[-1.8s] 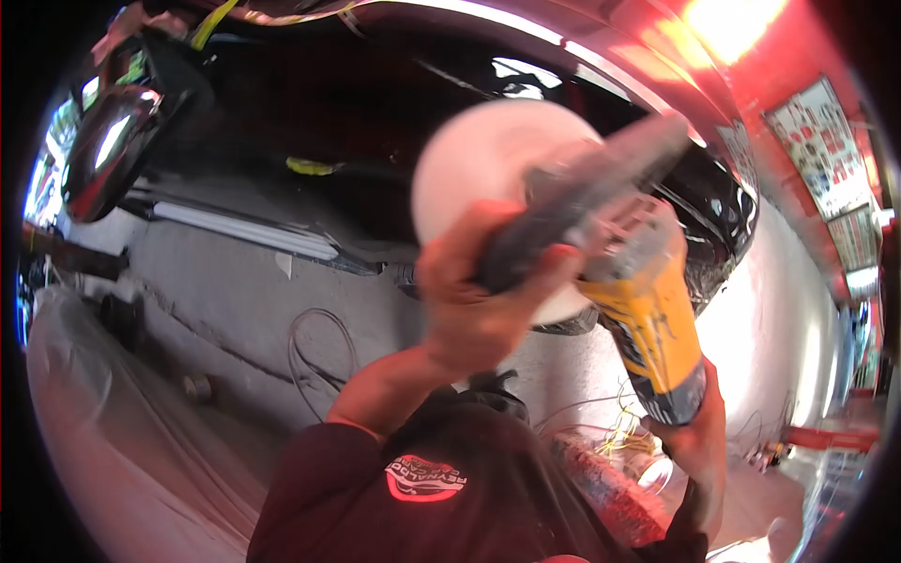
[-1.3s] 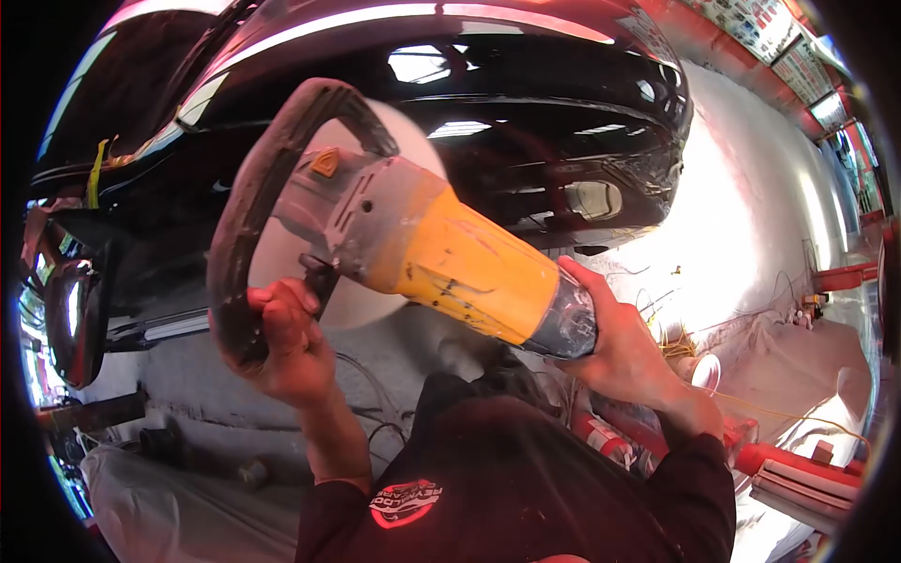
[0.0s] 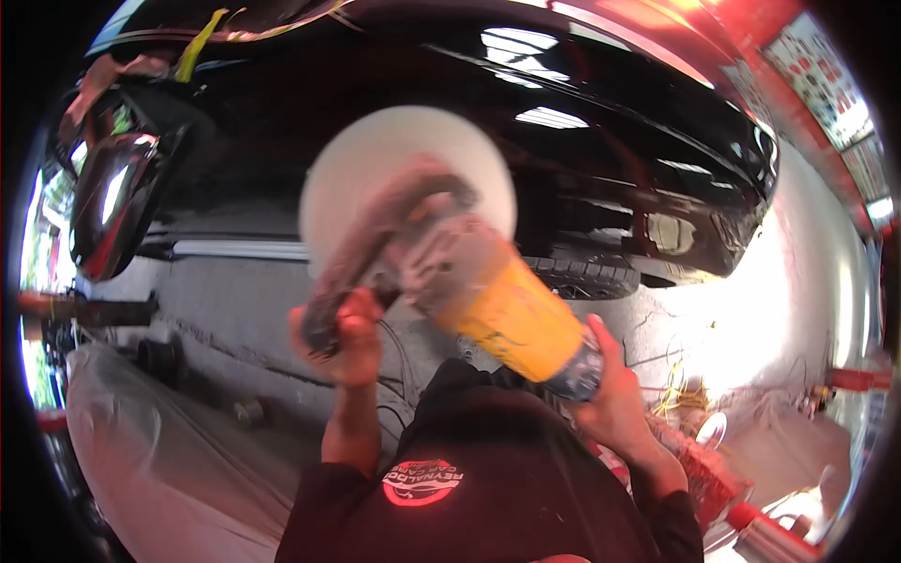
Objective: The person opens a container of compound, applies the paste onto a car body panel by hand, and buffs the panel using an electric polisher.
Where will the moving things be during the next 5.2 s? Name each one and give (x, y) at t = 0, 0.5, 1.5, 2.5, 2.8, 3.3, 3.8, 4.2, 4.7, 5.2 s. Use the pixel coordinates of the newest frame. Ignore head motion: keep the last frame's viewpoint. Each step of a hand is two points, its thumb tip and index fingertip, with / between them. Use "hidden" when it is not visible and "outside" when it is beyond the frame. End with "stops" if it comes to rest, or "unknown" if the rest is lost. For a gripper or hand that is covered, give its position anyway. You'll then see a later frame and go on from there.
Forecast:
yellow electric polisher with white pad: (448, 262) (526, 288) (463, 276) (737, 294) (766, 287) (787, 278) (777, 262) (747, 236) (581, 173) (331, 127)
left hand: (353, 323)/(335, 309) (459, 343)/(425, 313) (382, 336)/(358, 313) (745, 304)/(744, 284) (781, 291)/(781, 275) (811, 276)/(809, 263) (795, 266)/(787, 252) (754, 258)/(743, 240) (487, 257)/(439, 228) (207, 244)/(195, 248)
right hand: (562, 390)/(598, 316) (572, 404)/(616, 348) (549, 381)/(575, 320) (689, 405)/(719, 372) (721, 392)/(743, 362) (757, 377)/(768, 353) (769, 387)/(784, 348) (761, 397)/(784, 337) (707, 383)/(746, 278) (603, 337)/(632, 190)

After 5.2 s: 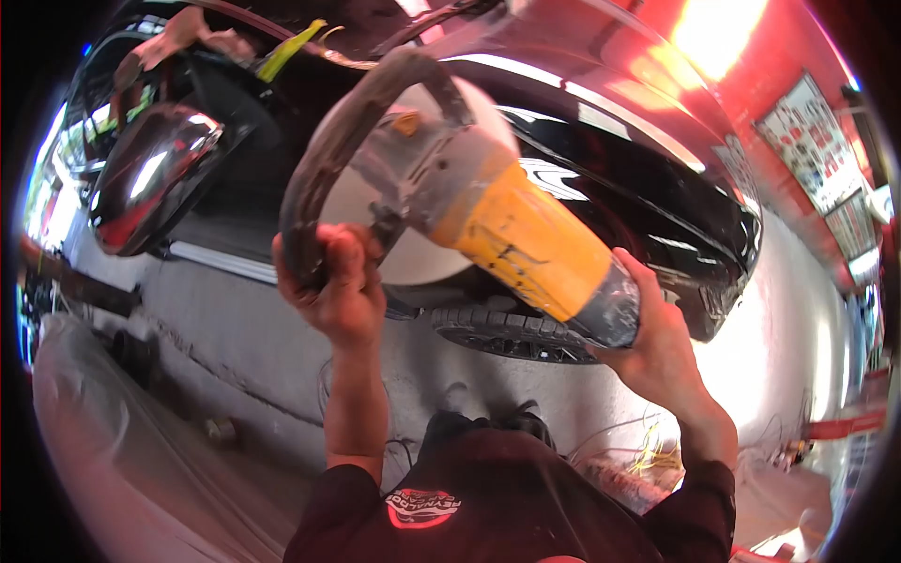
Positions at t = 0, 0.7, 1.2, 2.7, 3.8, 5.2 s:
yellow electric polisher with white pad: (453, 186) (653, 302) (582, 262) (532, 222) (624, 257) (580, 286)
left hand: (344, 237)/(323, 238) (640, 340)/(624, 317) (535, 291)/(512, 259) (469, 240)/(450, 203) (601, 256)/(592, 231) (540, 309)/(513, 280)
right hand: (595, 350)/(619, 253) (665, 431)/(697, 379) (600, 414)/(649, 358) (546, 411)/(602, 360) (588, 415)/(638, 373) (593, 419)/(635, 369)

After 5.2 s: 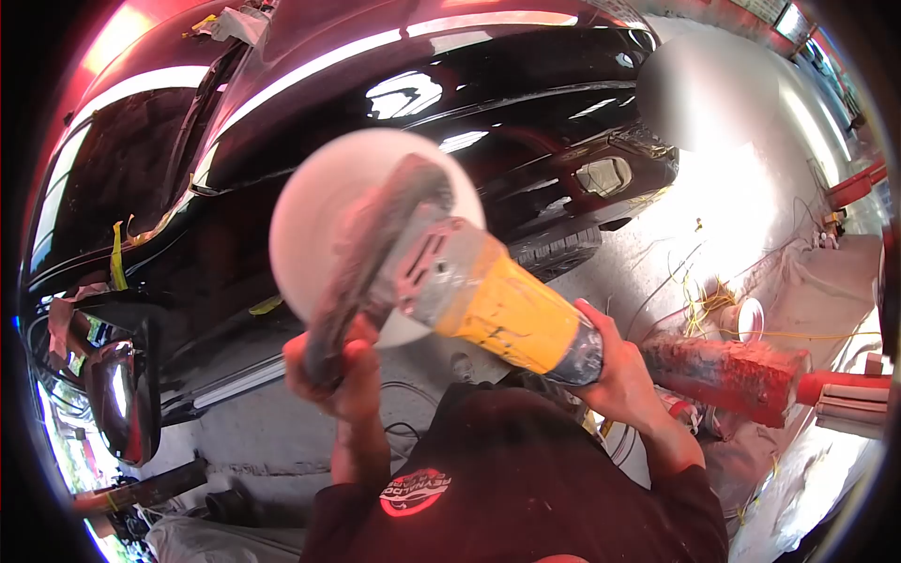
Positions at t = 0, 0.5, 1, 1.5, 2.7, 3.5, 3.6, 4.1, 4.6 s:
yellow electric polisher with white pad: (429, 270) (629, 225) (418, 306) (465, 330) (630, 254) (628, 254) (642, 245) (624, 260) (616, 274)
left hand: (368, 352)/(331, 337) (616, 244)/(598, 219) (369, 386)/(341, 366) (424, 397)/(390, 373) (629, 270)/(629, 250) (633, 270)/(631, 249) (649, 257)/(647, 236) (634, 267)/(636, 251) (616, 288)/(614, 272)
right hand: (561, 381)/(583, 299) (663, 364)/(691, 308) (551, 397)/(563, 331) (531, 418)/(557, 365) (608, 366)/(638, 333) (606, 361)/(637, 327) (612, 352)/(643, 320) (598, 365)/(627, 332) (610, 379)/(635, 341)

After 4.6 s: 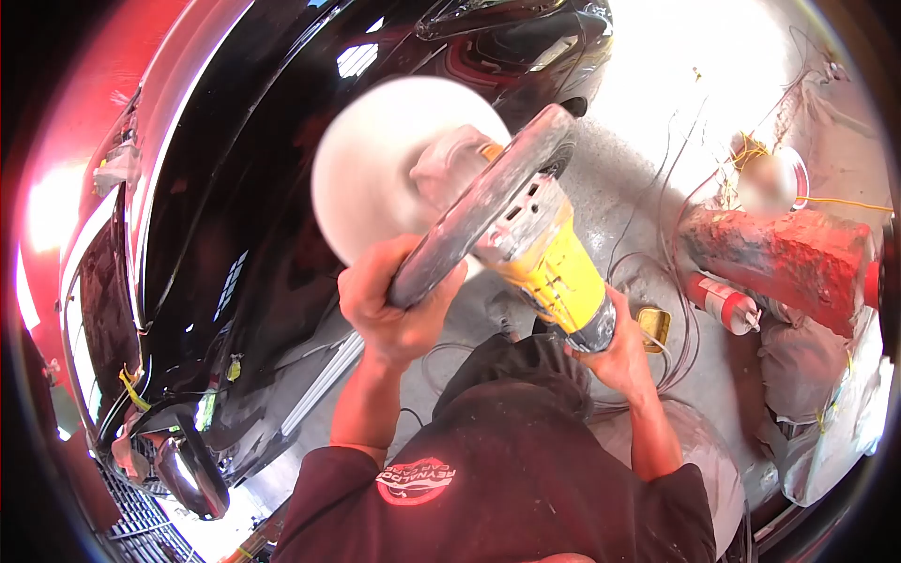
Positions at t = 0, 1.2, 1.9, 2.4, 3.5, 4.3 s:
yellow electric polisher with white pad: (500, 214) (667, 51) (656, 49) (663, 17) (618, 62) (672, 35)
left hand: (456, 264)/(428, 249) (670, 25)/(653, 7) (663, 17)/(642, 10) outside (652, 45)/(611, 9) (678, 9)/outside
right hand: (569, 347)/(598, 281) (733, 202)/(735, 158) (755, 199)/(752, 141) (789, 165)/(772, 115) (754, 202)/(729, 138) (760, 181)/(755, 136)

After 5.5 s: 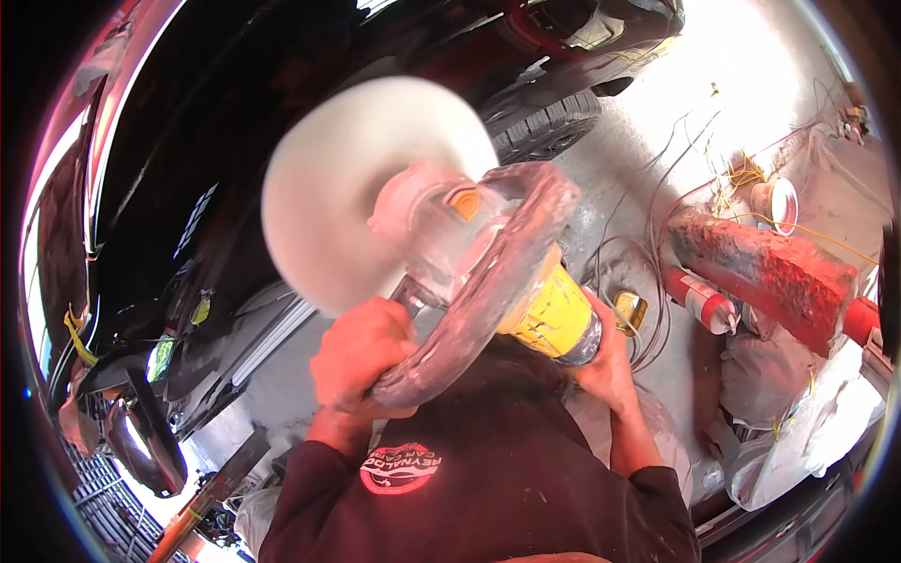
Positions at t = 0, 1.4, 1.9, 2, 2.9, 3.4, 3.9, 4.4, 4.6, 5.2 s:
yellow electric polisher with white pad: (476, 259) (385, 305) (371, 311) (393, 289) (317, 351) (322, 339) (312, 332) (492, 159) (420, 209) (355, 286)
left hand: (431, 346)/(414, 346) (350, 392)/(332, 397) (332, 405)/(320, 408) (346, 391)/(329, 392) (283, 436)/(278, 434) (287, 440)/(271, 434) (292, 445)/(252, 426) (396, 292)/(346, 281) (335, 349)/(300, 351) (298, 406)/(259, 406)
right hand: (554, 354)/(584, 290) (503, 364)/(517, 306) (492, 365)/(505, 310) (496, 362)/(518, 309) (443, 380)/(439, 326) (456, 380)/(459, 324) (462, 380)/(469, 312) (568, 334)/(620, 268) (537, 355)/(583, 281) (525, 376)/(547, 296)

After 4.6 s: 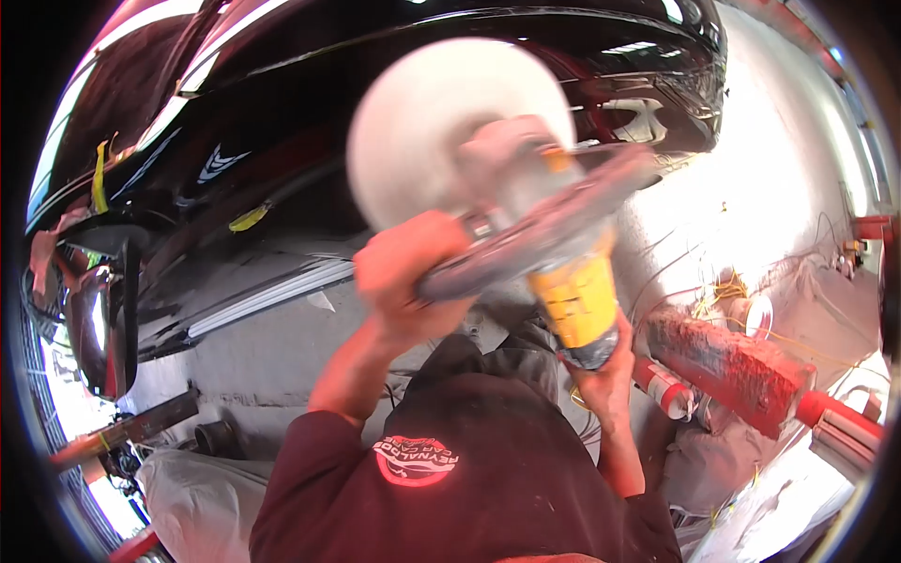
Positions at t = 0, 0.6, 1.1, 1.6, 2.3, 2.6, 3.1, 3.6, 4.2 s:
yellow electric polisher with white pad: (542, 205) (477, 237) (664, 156) (360, 231) (214, 287) (214, 276) (147, 258) (97, 240) (98, 257)
left hand: (486, 260)/(467, 247) (417, 302)/(380, 287) (676, 181)/(652, 158) (288, 327)/(259, 316) (195, 361)/(185, 355) (220, 352)/(210, 345) (168, 338)/(170, 325) (114, 313)/(121, 303) (119, 330)/(124, 317)
right hand: (558, 356)/(609, 304) (548, 368)/(586, 304) (666, 329)/(705, 286) (512, 381)/(546, 305) (362, 382)/(312, 301) (361, 384)/(260, 297) (236, 351)/(108, 262) (175, 280)/(72, 204) (192, 278)/(85, 210)

